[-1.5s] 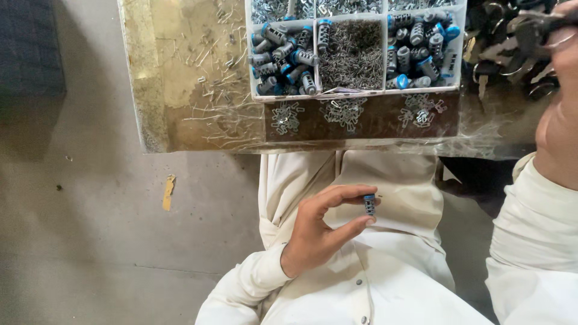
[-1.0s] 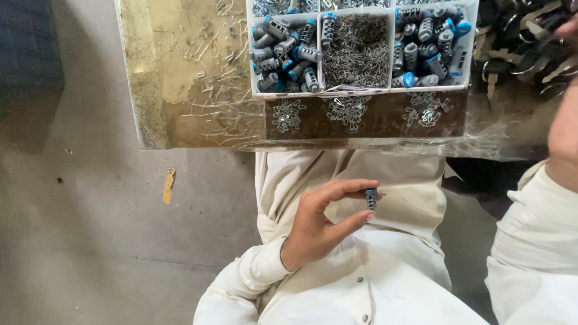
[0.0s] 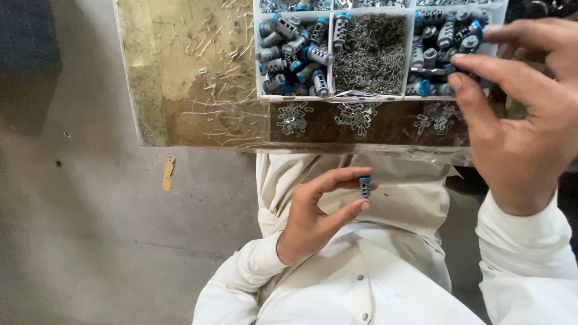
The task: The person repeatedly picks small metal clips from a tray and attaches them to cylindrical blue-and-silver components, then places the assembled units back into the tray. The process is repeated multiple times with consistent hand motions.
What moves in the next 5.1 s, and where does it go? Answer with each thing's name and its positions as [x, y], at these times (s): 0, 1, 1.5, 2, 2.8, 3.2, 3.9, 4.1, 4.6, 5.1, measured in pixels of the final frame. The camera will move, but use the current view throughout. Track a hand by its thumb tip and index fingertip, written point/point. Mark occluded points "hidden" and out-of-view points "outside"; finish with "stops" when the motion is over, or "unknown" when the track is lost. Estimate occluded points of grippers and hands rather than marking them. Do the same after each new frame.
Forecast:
grey lock cylinder with blue cap: [365, 187] [373, 178] [373, 180] [369, 182] [311, 174] [307, 167] [338, 178] [340, 178] [312, 172] [322, 170]
left hand: [367, 207]/[367, 171] [374, 196]/[373, 162] [373, 198]/[372, 160] [371, 201]/[371, 164] [317, 190]/[308, 157] [315, 185]/[305, 152] [340, 196]/[335, 161] [341, 197]/[335, 163] [317, 190]/[309, 156] [324, 188]/[316, 156]
right hand: [464, 97]/[460, 67] [405, 169]/[410, 161] [392, 183]/[399, 174] [382, 182]/[387, 172] [327, 148]/[315, 130] [332, 156]/[326, 144] [353, 178]/[356, 168] [353, 178]/[356, 169] [324, 158]/[315, 145] [339, 169]/[335, 159]

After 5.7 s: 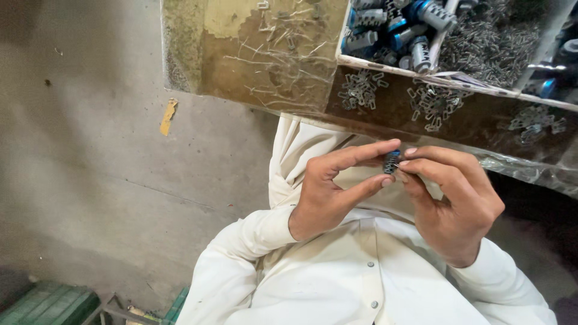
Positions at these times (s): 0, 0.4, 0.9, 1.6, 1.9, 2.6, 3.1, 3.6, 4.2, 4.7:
grey lock cylinder with blue cap: [391, 162] [393, 166] [394, 162] [396, 160] [409, 164] [358, 147] [376, 156] [377, 156] [363, 147] [390, 160]
left hand: [387, 184]/[393, 142] [391, 187]/[396, 147] [393, 185]/[395, 142] [396, 182]/[396, 140] [405, 184]/[409, 143] [363, 169]/[358, 128] [374, 177]/[371, 135] [374, 178]/[374, 137] [367, 169]/[362, 128] [385, 180]/[388, 139]
right hand: [399, 169]/[413, 162] [413, 176]/[416, 165] [438, 147]/[445, 130] [436, 151]/[445, 142] [430, 169]/[440, 163] [384, 142]/[387, 120] [386, 157]/[400, 145] [392, 165]/[393, 149] [390, 148]/[397, 138] [402, 170]/[412, 162]

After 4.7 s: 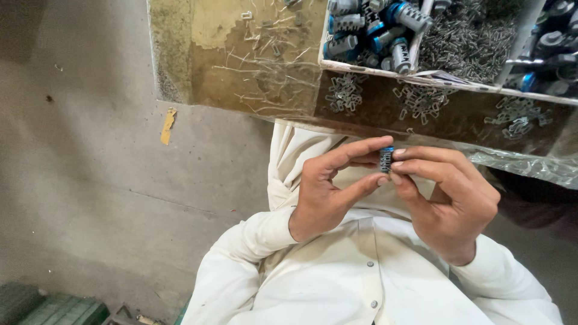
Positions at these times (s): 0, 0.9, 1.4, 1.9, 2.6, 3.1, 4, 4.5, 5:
grey lock cylinder with blue cap: [386, 160] [392, 179] [391, 176] [369, 222] hidden hidden hidden hidden hidden
grey lock cylinder with blue cap: [442, 4] [442, 4] [442, 4] [442, 4] outside [395, 137] outside outside outside
black-headed keys on a ring: [553, 66] [553, 66] [448, 175] [391, 215] hidden hidden hidden hidden hidden
left hand: [382, 180]/[383, 139] [386, 191]/[390, 168] [380, 187]/[385, 168] [364, 185]/[355, 144] [375, 164]/[383, 140] [385, 162]/[387, 120] [484, 3]/outside [479, 12]/outside [482, 22]/outside
right hand: [398, 169]/[408, 161] [547, 91]/outside [461, 166]/[454, 158] [382, 217]/[376, 195] [465, 44]/outside [422, 155]/[444, 110] [527, 3]/outside [509, 1]/[531, 5] [514, 28]/[527, 23]

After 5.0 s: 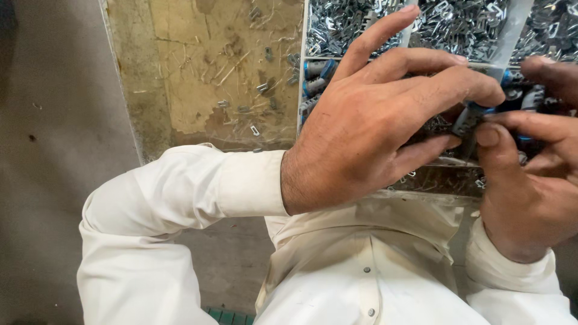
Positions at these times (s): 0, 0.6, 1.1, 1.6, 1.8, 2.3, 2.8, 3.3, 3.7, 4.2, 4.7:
grey lock cylinder with blue cap: [470, 117] [474, 119] [473, 121] [476, 117] [478, 105] [478, 119] [481, 115] [477, 123] stops
left hand: [447, 143]/[493, 93] [450, 148]/[494, 95] [458, 149]/[490, 94] [453, 142]/[494, 92] [456, 127]/[503, 83] [455, 146]/[502, 93] [456, 137]/[497, 92] [458, 152]/[497, 97] [456, 147]/[498, 94] [454, 146]/[502, 97] [455, 144]/[504, 95]
right hand: [480, 128]/[492, 120] [491, 130]/[498, 128] [495, 136]/[498, 131] [473, 128]/[490, 123] [445, 137]/[471, 124] [508, 126]/[508, 121] [500, 122]/[507, 116] [498, 123]/[502, 122] [491, 127]/[501, 121] [501, 123]/[501, 125] [503, 123]/[498, 120]

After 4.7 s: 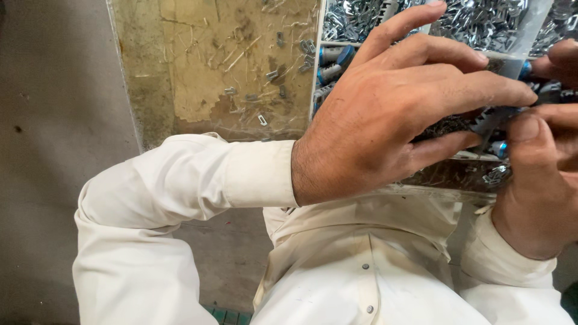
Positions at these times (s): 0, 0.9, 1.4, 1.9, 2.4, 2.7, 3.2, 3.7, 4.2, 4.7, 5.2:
grey lock cylinder with blue cap: [492, 120] [493, 116] [493, 117] [494, 100] [491, 114] [496, 105] [478, 124] [423, 285] [409, 268] [393, 245] [397, 234]
black-headed keys on a ring: hidden hidden hidden hidden hidden hidden hidden hidden [571, 180] [549, 211] [549, 211]
left hand: [472, 139]/[529, 88] [470, 132]/[525, 89] [471, 141]/[528, 85] [473, 125]/[526, 74] [471, 137]/[529, 86] [474, 124]/[537, 76] [458, 147]/[507, 109] [421, 302]/[430, 272] [404, 284]/[413, 253] [393, 261]/[399, 228] [396, 253]/[398, 219]
right hand: [518, 120]/[511, 117] [500, 128]/[507, 126] [505, 128]/[510, 128] [464, 135]/[487, 119] [501, 131]/[507, 125] [489, 128]/[503, 119] [559, 167]/[577, 142] outside [545, 149]/[565, 142] [493, 209]/[510, 203] [449, 217]/[461, 214]

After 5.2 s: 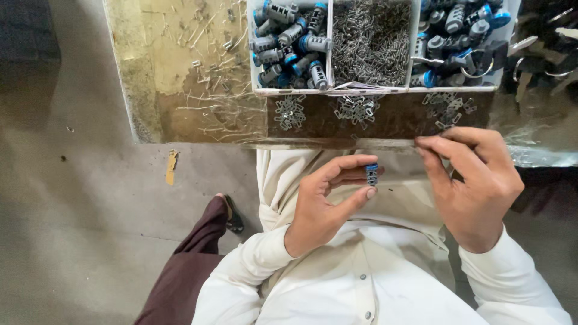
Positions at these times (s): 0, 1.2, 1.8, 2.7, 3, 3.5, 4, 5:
grey lock cylinder with blue cap: [371, 175] [356, 173] [364, 173] [368, 173] [358, 168] [367, 172] [368, 174] [310, 160]
left hand: [372, 194]/[371, 160] [357, 192]/[355, 155] [365, 193]/[362, 156] [367, 193]/[365, 155] [360, 188]/[357, 151] [365, 191]/[363, 153] [367, 193]/[365, 157] [316, 177]/[307, 142]
right hand: [420, 151]/[425, 140] [376, 161]/[377, 147] [382, 179]/[389, 168] [383, 173]/[381, 161] [382, 152]/[382, 138] [379, 172]/[386, 164] [374, 175]/[382, 168] [326, 152]/[314, 133]

